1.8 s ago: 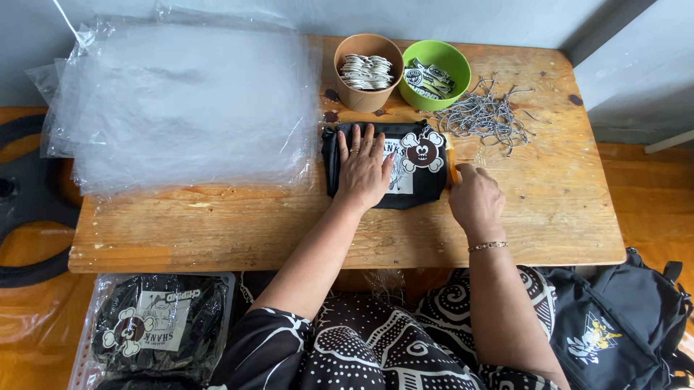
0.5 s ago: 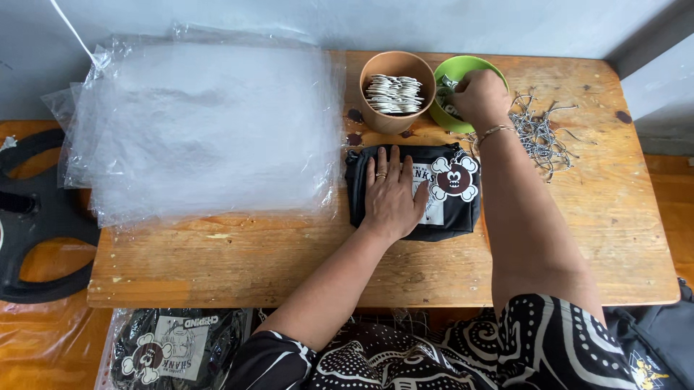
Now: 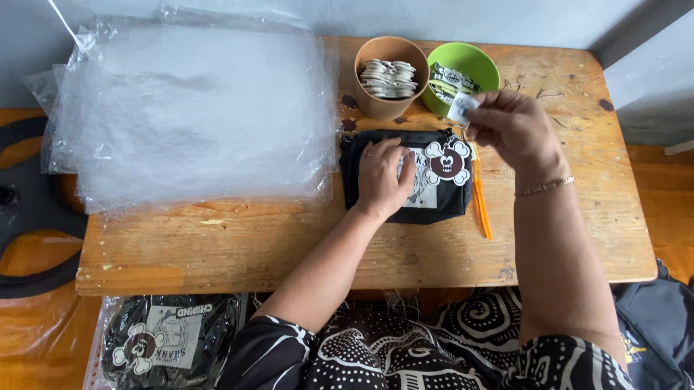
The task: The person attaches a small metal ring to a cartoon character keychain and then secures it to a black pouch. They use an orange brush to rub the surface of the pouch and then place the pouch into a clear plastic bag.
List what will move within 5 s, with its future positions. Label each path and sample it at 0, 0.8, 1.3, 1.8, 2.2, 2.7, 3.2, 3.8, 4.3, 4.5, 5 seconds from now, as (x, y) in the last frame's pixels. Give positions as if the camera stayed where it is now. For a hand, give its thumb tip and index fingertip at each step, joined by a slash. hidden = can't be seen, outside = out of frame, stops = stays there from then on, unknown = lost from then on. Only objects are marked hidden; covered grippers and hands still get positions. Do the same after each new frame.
small round logo sticker: (463, 108) (424, 175) (421, 175) (427, 168) (425, 167) (424, 168) (420, 171) (419, 173) (419, 185) (412, 192) (397, 202)
left hand: (414, 157)/(408, 151) (416, 178)/(414, 180) (412, 180)/(410, 177) (421, 186)/(416, 174) (417, 177)/(411, 177) (417, 176)/(410, 175) (417, 180)/(409, 178) (418, 174)/(410, 176) (415, 181)/(408, 182) (413, 172)/(406, 170) (386, 190)/(383, 177)
right hand: (468, 113)/(472, 107) (434, 176)/(433, 173) (431, 175)/(430, 171) (434, 172)/(435, 172) (429, 177)/(433, 178) (423, 180)/(428, 184) (428, 177)/(429, 179) (433, 178)/(433, 174) (423, 184)/(428, 179) (421, 192)/(422, 185) (405, 202)/(405, 191)

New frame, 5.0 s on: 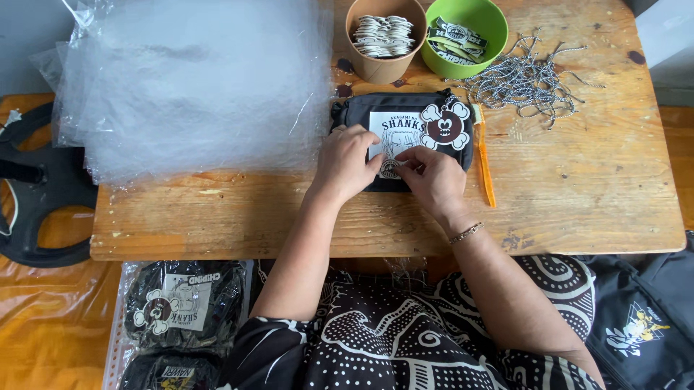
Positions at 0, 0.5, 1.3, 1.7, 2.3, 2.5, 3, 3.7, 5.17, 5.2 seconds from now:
black pouch with white patch and skull tag: (402, 142) (402, 142) (423, 152) (424, 152) (424, 152) (424, 152) (424, 152) (422, 150) (419, 173) (419, 174)
small round logo sticker: (391, 169) (387, 169) (407, 174) (407, 175) (406, 175) (406, 175) (406, 175) (406, 175) (395, 192) (394, 193)
clear plastic bag: hidden hidden hidden hidden hidden (222, 103) (249, 112) (259, 159) (264, 164) (264, 163)
left hand: (380, 157)/(377, 144) (383, 178)/(384, 160) (401, 180)/(401, 158) (405, 181)/(400, 165) (317, 115)/(295, 99) (319, 124)/(296, 109) (345, 134)/(342, 133) (365, 154)/(355, 161) (355, 145)/(353, 145) (356, 144)/(353, 145)
right hand: (400, 170)/(400, 158) (397, 174)/(397, 152) (436, 172)/(433, 159) (420, 183)/(420, 170) (438, 166)/(436, 158) (438, 167)/(438, 160) (451, 160)/(452, 151) (470, 127)/(469, 106) (436, 148)/(438, 130) (436, 148)/(438, 131)

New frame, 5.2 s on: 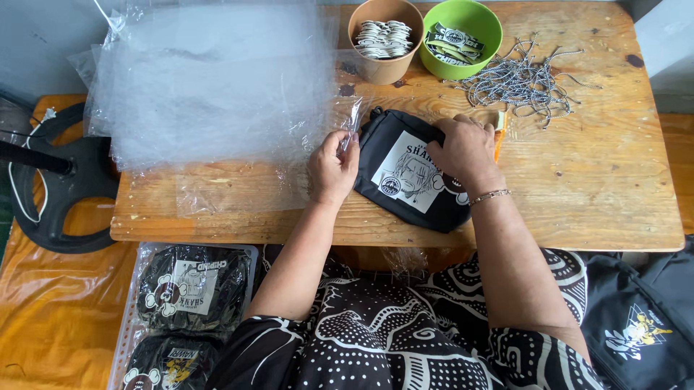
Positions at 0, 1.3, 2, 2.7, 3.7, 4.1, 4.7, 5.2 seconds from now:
black pouch with white patch and skull tag: (416, 170) (451, 154) (448, 160) (427, 146) (409, 144) (401, 142) stops
small round logo sticker: (390, 185) (421, 149) (414, 160) (395, 142) hidden hidden (375, 130) (375, 129)
clear plastic bag: (268, 152) (286, 159) (300, 152) (307, 148) (302, 149) stops
left hand: (353, 137)/(351, 138) (366, 153)/(361, 145) (385, 162)/(378, 149) (393, 124)/(397, 122) (414, 146)/(388, 112) (410, 167)/(398, 136) (392, 163)/(391, 160) (385, 176)/(388, 165)
right hand: (433, 145)/(436, 129) (488, 143)/(490, 123) (481, 146)/(482, 125) (455, 134)/(459, 115) (444, 146)/(458, 113) (442, 141)/(455, 120) (445, 141)/(452, 127) (444, 143)/(449, 130)

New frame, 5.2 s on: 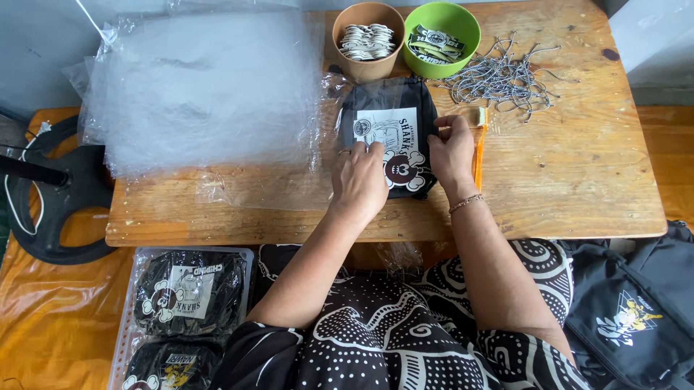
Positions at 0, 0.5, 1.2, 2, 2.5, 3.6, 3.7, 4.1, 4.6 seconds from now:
left hand: (374, 171)/(376, 160) (413, 150)/(402, 137) (382, 140)/(345, 120) (388, 179)/(376, 175) (370, 192)/(362, 177) (375, 179)/(372, 169) (391, 158)/(379, 155) (351, 126)/(373, 124) (353, 127)/(373, 117)
right hand: (431, 138)/(435, 125) (425, 136)/(435, 122) (424, 140)/(426, 128) (427, 147)/(430, 137) (426, 146)/(430, 137) (428, 140)/(435, 134) (425, 138)/(448, 118) (374, 169)/(382, 139) (373, 176)/(396, 156)

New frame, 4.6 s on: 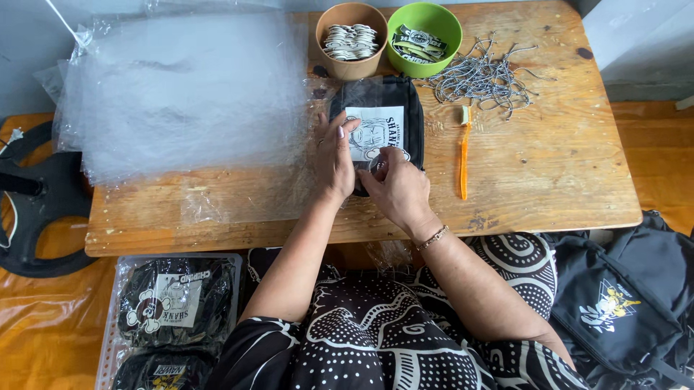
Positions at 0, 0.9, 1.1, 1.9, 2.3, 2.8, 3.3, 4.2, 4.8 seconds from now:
left hand: (339, 129)/(359, 119) (334, 134)/(362, 121) (334, 134)/(363, 122) (345, 132)/(352, 123) (347, 140)/(355, 132) (353, 150)/(358, 141) (353, 150)/(355, 140) (397, 150)/(364, 127) (381, 138)/(365, 150)
right hand: (361, 177)/(382, 157) (356, 188)/(350, 172) (357, 187)/(351, 168) (348, 196)/(352, 163) (350, 195)/(351, 167) (353, 200)/(353, 174) (357, 203)/(354, 181) (409, 153)/(431, 126) (357, 192)/(359, 188)

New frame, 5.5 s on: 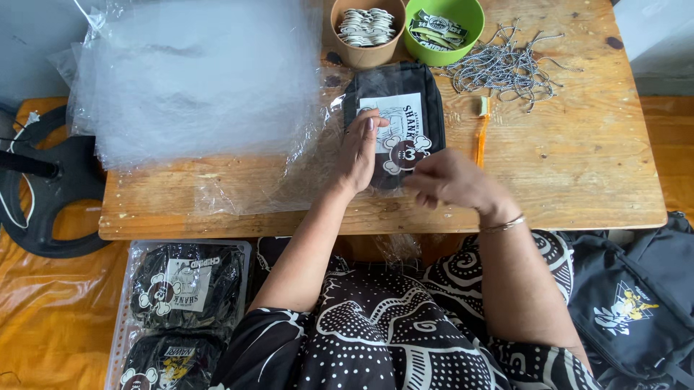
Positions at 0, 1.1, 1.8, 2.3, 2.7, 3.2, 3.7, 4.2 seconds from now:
black pouch with white patch and skull tag: (394, 125) (372, 130) (350, 131) (361, 131) (365, 131) (360, 131) (364, 133) (374, 130)
small round logo sticker: hidden hidden (331, 115) (346, 118) (350, 117) (343, 118) (349, 118) (359, 116)
clear plastic bag: (298, 143) (298, 141) (294, 138) (308, 137) (309, 137) (305, 140) (308, 141) (316, 140)
left hand: (367, 122)/(387, 125) (413, 117)/(385, 102) (399, 149)/(388, 94) (401, 141)/(410, 84) (402, 139)/(410, 82) (396, 139)/(405, 83) (399, 138)/(407, 82) (408, 134)/(418, 74)
right hand: (407, 184)/(407, 192) (416, 145)/(418, 131) (411, 156)/(390, 130) (400, 137)/(401, 128) (407, 138)/(408, 134) (405, 130)/(407, 121) (409, 120)/(407, 120) (399, 123)/(389, 122)

